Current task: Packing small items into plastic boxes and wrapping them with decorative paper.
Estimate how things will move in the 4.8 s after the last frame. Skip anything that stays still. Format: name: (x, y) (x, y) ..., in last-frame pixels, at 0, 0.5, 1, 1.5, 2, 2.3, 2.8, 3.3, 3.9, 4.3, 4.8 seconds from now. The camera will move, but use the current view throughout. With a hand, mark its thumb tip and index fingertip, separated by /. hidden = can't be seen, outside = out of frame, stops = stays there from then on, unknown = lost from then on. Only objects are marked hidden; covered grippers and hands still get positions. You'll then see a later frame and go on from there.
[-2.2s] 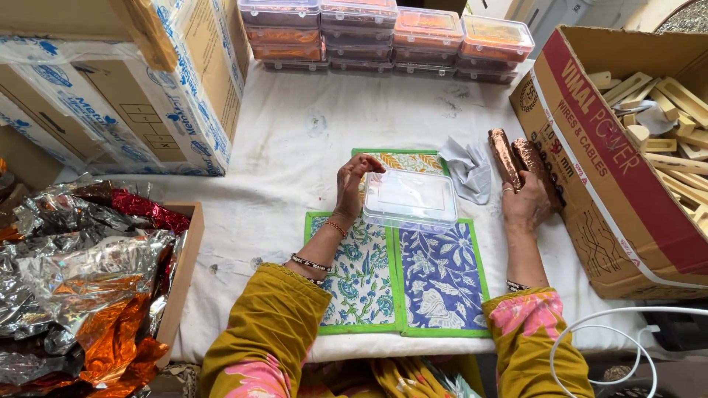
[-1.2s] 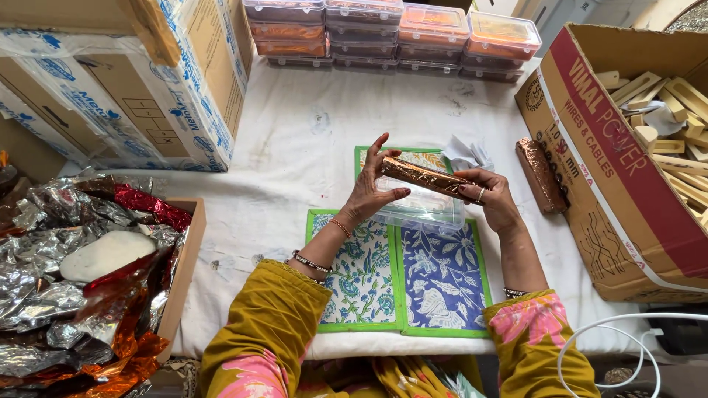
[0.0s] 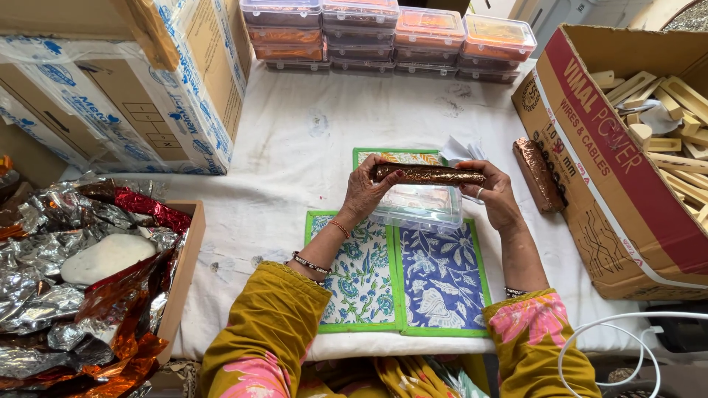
clear plastic box with hinged lid: (416, 205) (416, 205) (420, 201) (428, 211) (429, 211) (434, 203) (433, 199) (431, 201) (408, 184) (409, 190) (407, 192)
copper foil-wrapped bar: (427, 175) (426, 175) (440, 156) (437, 156) (442, 156) (452, 151) (458, 153) (455, 150) (489, 129) (426, 183) (409, 205)
left hand: (401, 174)/(390, 170) (405, 182)/(397, 166) (384, 187)/(381, 175) (379, 228)/(399, 171) (385, 234)/(397, 168) (397, 212)/(397, 168) (398, 240)/(403, 173) (406, 206)/(397, 175) (364, 157)/(362, 166) (363, 156)/(363, 158) (364, 157)/(363, 155)
right hand: (463, 188)/(461, 166) (459, 179)/(459, 167) (479, 165)/(474, 161) (472, 166)/(471, 160) (471, 165)/(472, 159) (481, 163)/(482, 159) (483, 164)/(486, 161) (482, 163)/(485, 159) (523, 159)/(520, 153) (464, 174)/(463, 170) (437, 198)/(438, 191)

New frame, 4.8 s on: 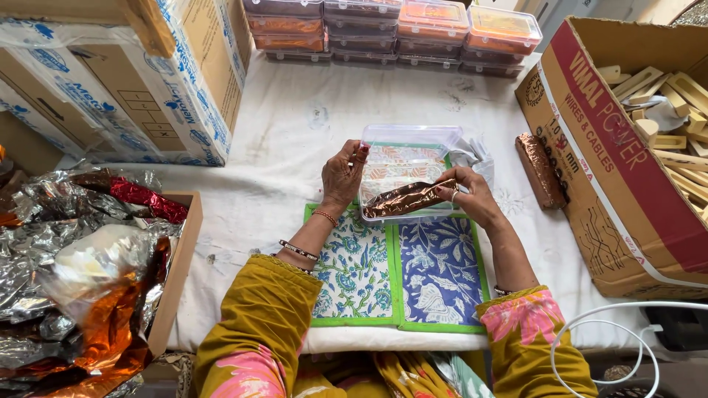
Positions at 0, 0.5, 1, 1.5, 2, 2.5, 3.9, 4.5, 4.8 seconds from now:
copper foil-wrapped bar: (410, 198) (406, 194) (402, 198) (401, 203) (400, 203) (396, 198) (396, 204) (397, 202) (404, 206)
left hand: (366, 148)/(365, 146) (364, 146)/(365, 148) (363, 147)/(368, 154) (365, 147)/(370, 154) (365, 147)/(369, 154) (350, 143)/(360, 150) (360, 146)/(370, 150) stops
right hand: (439, 191)/(440, 184) (434, 187)/(437, 180) (427, 195)/(433, 191) (429, 199)/(434, 201) (425, 202)/(432, 200) (423, 198)/(427, 192) (428, 199)/(429, 196) (424, 206)/(425, 199) (449, 181)/(449, 176)

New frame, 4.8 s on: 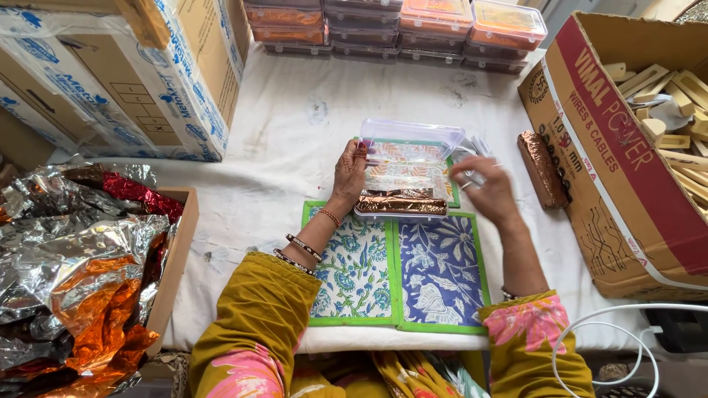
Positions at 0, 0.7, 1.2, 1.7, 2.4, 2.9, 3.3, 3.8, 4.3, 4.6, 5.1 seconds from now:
clear plastic box with hinged lid: (404, 181) (407, 193) stops
copper foil-wrapped bar: (541, 170) (544, 169) (543, 169) (500, 146) (431, 157) (429, 171) (429, 161) (423, 168) (422, 166) (419, 159) (416, 162)
left hand: (364, 144)/(371, 151) (370, 149)/(376, 163) (379, 158)/(381, 159) (393, 170)/(392, 157) (394, 177)/(386, 124) (403, 184)/(400, 130) (403, 172)/(405, 157) (383, 151)/(383, 128) (394, 157)/(385, 144) (390, 150)/(383, 143) (389, 152)/(381, 144)
right hand: (451, 180)/(451, 175) (527, 186)/(551, 166) (535, 188)/(549, 171) (518, 162)/(524, 152) (469, 170)/(463, 162) (468, 174)/(462, 167) (475, 164)/(460, 162) (499, 156)/(458, 152) (469, 175)/(463, 149) (477, 171)/(463, 148) (481, 158)/(461, 145)

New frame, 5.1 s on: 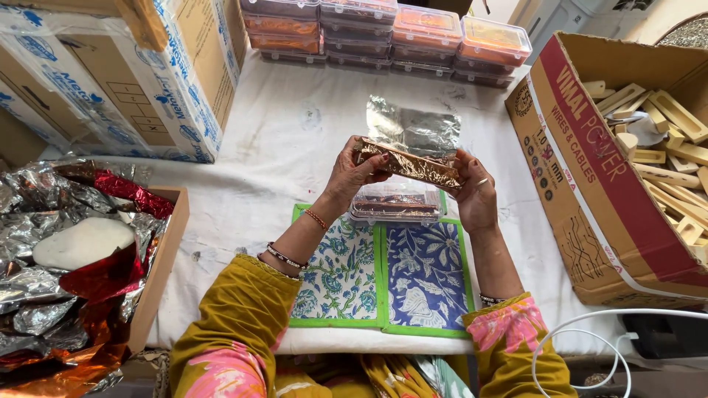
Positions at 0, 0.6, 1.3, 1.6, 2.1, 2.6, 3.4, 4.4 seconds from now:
left hand: (384, 157)/(376, 148) (395, 168)/(387, 150) (389, 161)/(383, 142) (387, 160)/(383, 156) (389, 164)/(387, 159) (391, 169)/(392, 158) (382, 163)/(385, 151) (382, 157)/(381, 160)
right hand: (473, 164)/(454, 152) (481, 166)/(438, 162) (467, 169)/(465, 161) (465, 172)/(470, 167) (473, 167)/(461, 157) (459, 174)/(454, 167) (433, 194)/(439, 175) (442, 186)/(447, 170)

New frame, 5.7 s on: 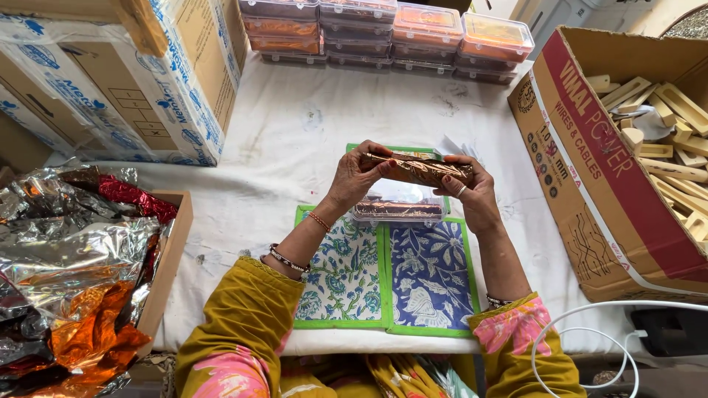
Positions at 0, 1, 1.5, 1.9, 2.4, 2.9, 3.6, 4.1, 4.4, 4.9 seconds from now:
clear plastic box with hinged lid: (397, 199) (401, 194) (400, 189) (399, 191) (400, 192) (400, 196) (400, 197) (402, 189) (403, 187) (400, 171)
copper foil-wrapped bar: (396, 210) (396, 210) (396, 210) (396, 210) (396, 210) (396, 210) (398, 212) (399, 202) (400, 201) (400, 187)
copper foil-wrapped bar: (417, 169) (463, 140) (411, 183) (401, 186) (398, 192) (400, 195) (400, 192) (402, 180) (403, 179) (397, 163)
left hand: (392, 164)/(391, 158) (379, 218)/(391, 167) (362, 151)/(367, 158) (363, 151)/(373, 159) (364, 153)/(372, 160) (369, 174)/(378, 168) (375, 183)/(377, 152) (379, 162)/(366, 145) (373, 158)/(375, 157) (364, 153)/(360, 143)
right hand: (446, 177)/(445, 160) (498, 159)/(489, 150) (443, 182)/(443, 169) (423, 188)/(425, 174) (420, 201)/(420, 190) (486, 163)/(459, 174) (428, 182)/(434, 178) (443, 170)/(443, 163) (443, 169)/(445, 157) (436, 172)/(428, 168)

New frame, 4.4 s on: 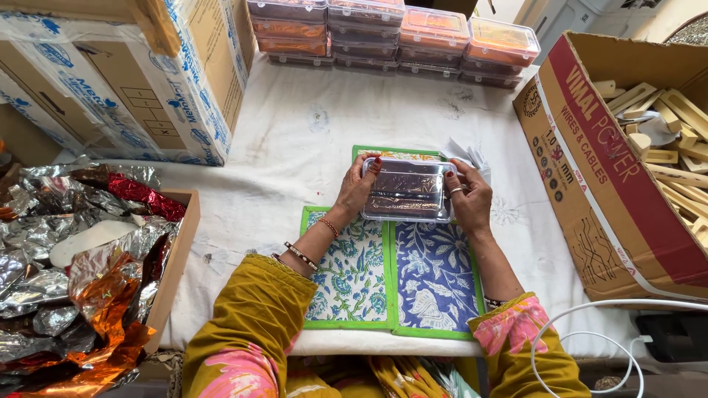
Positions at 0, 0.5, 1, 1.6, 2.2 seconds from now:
clear plastic box with hinged lid: (408, 190) (406, 174) (414, 164) (414, 162) (455, 128)
copper foil-wrapped bar: (406, 203) (407, 190) (415, 178) (415, 174) (451, 138)
copper foil-wrapped bar: (408, 181) (403, 165) (414, 155) (413, 155) (457, 120)
left hand: (379, 161)/(381, 160) (370, 155)/(366, 145) (391, 172)/(377, 152) (389, 166)/(374, 151) (388, 168)/(394, 161)
right hand: (448, 173)/(451, 160) (441, 176)/(434, 171) (457, 168)/(445, 166) (449, 173)/(443, 162) (491, 147)/(481, 147)

